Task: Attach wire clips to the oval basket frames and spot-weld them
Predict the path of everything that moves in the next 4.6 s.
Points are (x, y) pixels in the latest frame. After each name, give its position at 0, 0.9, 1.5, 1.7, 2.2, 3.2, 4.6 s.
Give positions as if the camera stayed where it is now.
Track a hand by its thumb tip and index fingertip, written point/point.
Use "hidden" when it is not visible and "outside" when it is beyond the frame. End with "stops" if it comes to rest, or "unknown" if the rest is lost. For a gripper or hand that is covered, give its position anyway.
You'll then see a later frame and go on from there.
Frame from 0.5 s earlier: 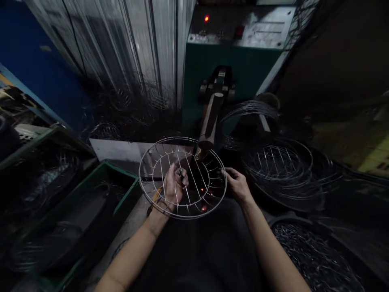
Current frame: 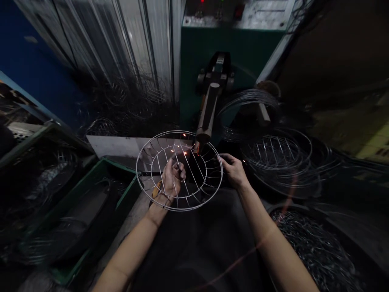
left hand: (172, 158)/(179, 159) (172, 159)/(178, 163) (171, 157)/(180, 165) (171, 156)/(179, 163) (171, 156)/(183, 167) (173, 155)/(179, 161) (175, 163)/(176, 168)
right hand: (218, 159)/(216, 158) (208, 153)/(207, 151) (210, 151)/(210, 150) (212, 153)/(210, 150) (211, 152)/(211, 151) (213, 155)/(212, 152) (210, 155)/(210, 155)

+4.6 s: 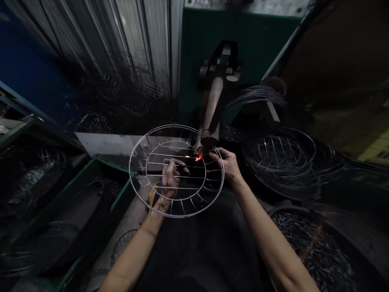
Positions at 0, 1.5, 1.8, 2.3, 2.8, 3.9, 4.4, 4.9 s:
left hand: (174, 162)/(175, 167) (175, 163)/(173, 163) (179, 172)/(175, 166) (186, 170)/(178, 169) (182, 172)/(175, 172) (186, 167)/(179, 168) unknown
right hand: (210, 154)/(210, 154) (210, 153)/(210, 151) (216, 160)/(214, 153) (210, 150)/(218, 144) (208, 149)/(212, 143) (211, 148)/(208, 148) (209, 149)/(206, 149) (207, 146)/(204, 145)

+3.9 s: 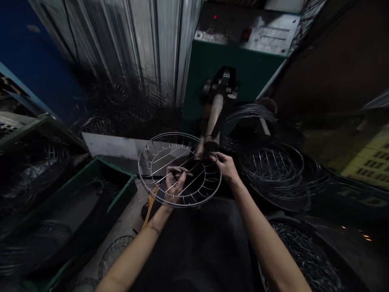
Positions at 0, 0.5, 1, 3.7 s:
round wire basket: (180, 170) (175, 170) (177, 170) (136, 177)

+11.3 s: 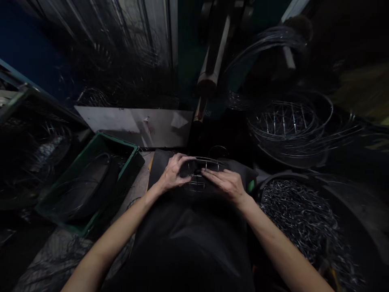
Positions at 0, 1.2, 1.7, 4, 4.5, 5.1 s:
oval wire basket frame: (202, 170) (209, 147) (210, 147) (213, 150) (214, 151) (215, 153)
small wire clip: (205, 165) (210, 142) (212, 141) hidden hidden hidden
small wire clip: hidden hidden hidden hidden (228, 152) (217, 148)
left hand: (190, 177)/(195, 158) (193, 155)/(193, 139) (195, 154)/(194, 138) (193, 154)/(193, 136) (198, 156)/(206, 139) (198, 159)/(205, 142)
right hand: (208, 177)/(201, 171) (215, 154)/(207, 153) (216, 153)/(209, 153) unknown

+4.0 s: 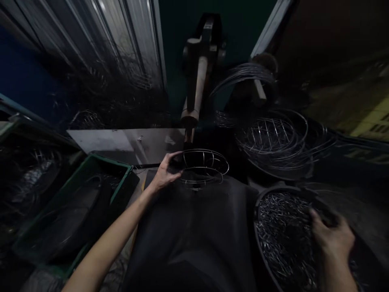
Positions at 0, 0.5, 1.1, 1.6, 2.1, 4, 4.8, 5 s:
oval wire basket frame: (201, 166) (202, 167) (203, 170) (201, 170) (202, 167) (179, 169) (206, 180) (203, 174)
small wire clip: hidden (216, 168) (205, 164) (201, 164) (201, 161) hidden hidden hidden
small wire clip: hidden hidden hidden hidden hidden hidden (270, 209) (210, 181)
left hand: (182, 171)/(181, 153) (187, 173)/(194, 155) (188, 176)/(193, 158) (183, 176)/(187, 159) (184, 174)/(187, 157) (163, 167)/(161, 151) (184, 181)/(186, 162) (187, 178)/(192, 161)

